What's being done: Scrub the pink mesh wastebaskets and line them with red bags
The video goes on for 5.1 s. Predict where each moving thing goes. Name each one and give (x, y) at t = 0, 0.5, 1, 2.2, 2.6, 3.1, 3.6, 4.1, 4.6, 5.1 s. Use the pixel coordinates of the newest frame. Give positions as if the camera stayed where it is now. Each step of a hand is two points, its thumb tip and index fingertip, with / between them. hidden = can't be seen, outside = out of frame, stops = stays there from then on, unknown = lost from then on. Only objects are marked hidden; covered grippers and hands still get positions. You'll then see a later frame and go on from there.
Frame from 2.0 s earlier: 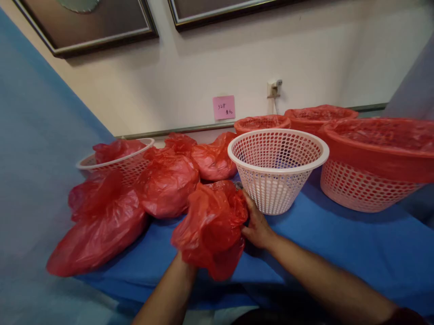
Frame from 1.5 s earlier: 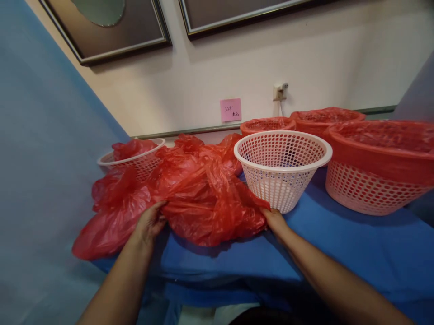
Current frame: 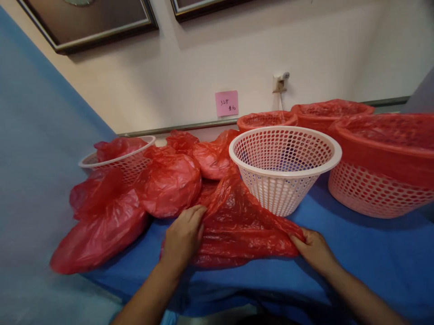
red plastic bag: (234, 230) (210, 230) (215, 232) (233, 214) (227, 225) (213, 249) (205, 88) (276, 130) (276, 128) (282, 136)
left hand: (205, 220)/(209, 209) (132, 172)/(137, 184) (217, 184)/(213, 183) (163, 232)/(161, 234) (124, 232)/(125, 236) (138, 250)/(137, 257) (157, 93)/(165, 88) (255, 152)/(275, 127) (230, 156)/(232, 157) (224, 174)/(228, 173)
right hand: (289, 235)/(288, 243) (287, 242)/(289, 249) (287, 243)/(286, 247) (304, 225)/(308, 238) (307, 222)/(310, 235) (289, 250)/(271, 235) (309, 134)/(299, 124) (316, 135)/(302, 107) (334, 141)/(329, 143) (349, 168)/(341, 167)

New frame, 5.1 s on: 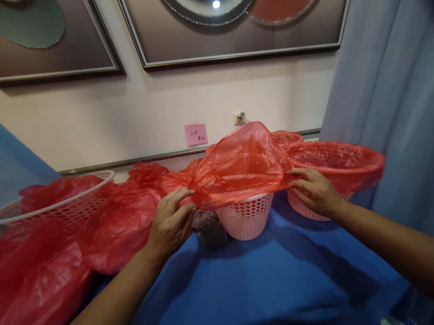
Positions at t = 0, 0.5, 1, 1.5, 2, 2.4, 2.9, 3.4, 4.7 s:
red plastic bag: (241, 169) (242, 170) (244, 169) (245, 173) (234, 180) (236, 183) (242, 182) (239, 183) (243, 182)
pink mesh wastebasket: (244, 209) (244, 209) (240, 213) (237, 214) (235, 216) (240, 220) (241, 223) (239, 222) (233, 212)
left hand: (193, 209)/(198, 208) (200, 211)/(202, 209) (194, 182)/(190, 178) (207, 178)/(201, 178) unknown
right hand: (294, 189)/(288, 188) (291, 194)/(285, 192) (257, 204)/(240, 192) (264, 205)/(252, 205) (276, 193)/(268, 198) (278, 187)/(280, 194) (261, 228)/(238, 213) (245, 222)/(258, 221) (229, 211)/(224, 202)

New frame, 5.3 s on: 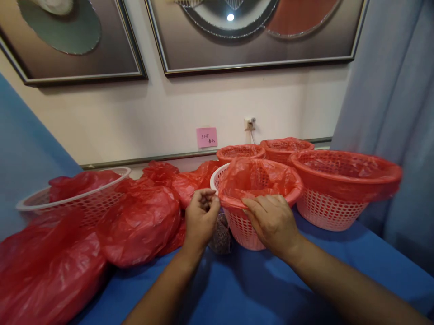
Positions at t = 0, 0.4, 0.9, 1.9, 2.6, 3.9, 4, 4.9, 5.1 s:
red plastic bag: (259, 182) (257, 185) (250, 184) (247, 188) (246, 187) (248, 187) (249, 188) (250, 195) (251, 195)
pink mesh wastebasket: (251, 210) (249, 211) (249, 214) (245, 219) (246, 220) (241, 220) (240, 219) (247, 227) (248, 227)
left hand: (222, 201)/(218, 196) (219, 192)/(211, 184) (208, 197)/(204, 193) unknown
right hand: (246, 209)/(243, 202) (246, 212)/(244, 206) (255, 214)/(253, 207) (259, 217)/(259, 211) (261, 218)/(261, 211) (239, 224)/(229, 207) (237, 215)/(227, 203) (289, 215)/(278, 215) (289, 216)/(278, 215)

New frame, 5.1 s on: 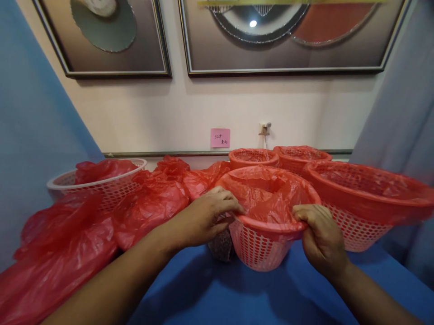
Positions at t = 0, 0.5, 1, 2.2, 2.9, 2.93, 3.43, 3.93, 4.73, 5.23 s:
red plastic bag: (268, 199) (268, 199) (269, 201) (260, 208) (261, 202) (262, 201) (274, 198) (275, 191) (270, 197) (270, 192)
pink mesh wastebasket: (263, 231) (264, 231) (264, 233) (255, 235) (256, 233) (257, 233) (276, 229) (279, 226) (272, 233) (271, 227)
left hand: (233, 219)/(245, 219) (228, 229)/(231, 229) unknown
right hand: (306, 226)/(295, 224) (305, 226)/(295, 226) (304, 228)/(296, 227) (301, 227)/(299, 229) (303, 222)/(294, 213) (303, 222)/(295, 211) (314, 238)/(318, 225) (289, 229)/(286, 211) (288, 230)/(291, 216) (304, 220)/(297, 208)

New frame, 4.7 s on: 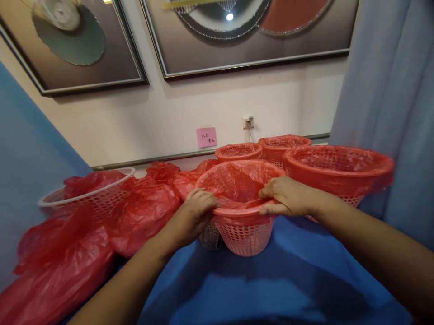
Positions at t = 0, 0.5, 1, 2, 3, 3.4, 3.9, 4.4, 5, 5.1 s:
red plastic bag: (241, 188) (242, 184) (242, 180) (242, 186) (246, 180) (245, 180) (247, 183) stops
pink mesh wastebasket: (244, 219) (244, 214) (241, 209) (245, 211) (250, 210) (254, 205) (252, 206) stops
left hand: (217, 212)/(221, 216) (205, 199)/(214, 198) (218, 209)/(230, 206) (226, 230)/(228, 221) (261, 213)/(255, 192) (249, 209)/(242, 217) (221, 211)/(215, 190) (217, 208)/(215, 207) (228, 237)/(229, 227) (241, 242)/(249, 230)
right hand: (256, 215)/(263, 203) (272, 204)/(265, 194) (247, 216)/(241, 198) (270, 211)/(277, 184) (277, 201)/(281, 184) (275, 188)/(265, 182) (292, 185)/(289, 169) (278, 205)/(284, 192) (276, 215)/(277, 208) (273, 221)/(268, 214)

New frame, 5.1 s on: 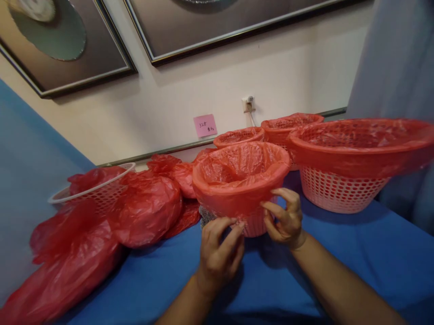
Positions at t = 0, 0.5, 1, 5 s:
large pink mesh wastebasket with red liner: (354, 164) (354, 164) (354, 164) (308, 165)
left hand: (234, 236)/(240, 225) (222, 240)/(229, 230) (213, 207)/(208, 186) unknown
right hand: (270, 212)/(263, 205) (278, 204)/(274, 199) (280, 196)/(283, 182) (330, 158)/(328, 161)

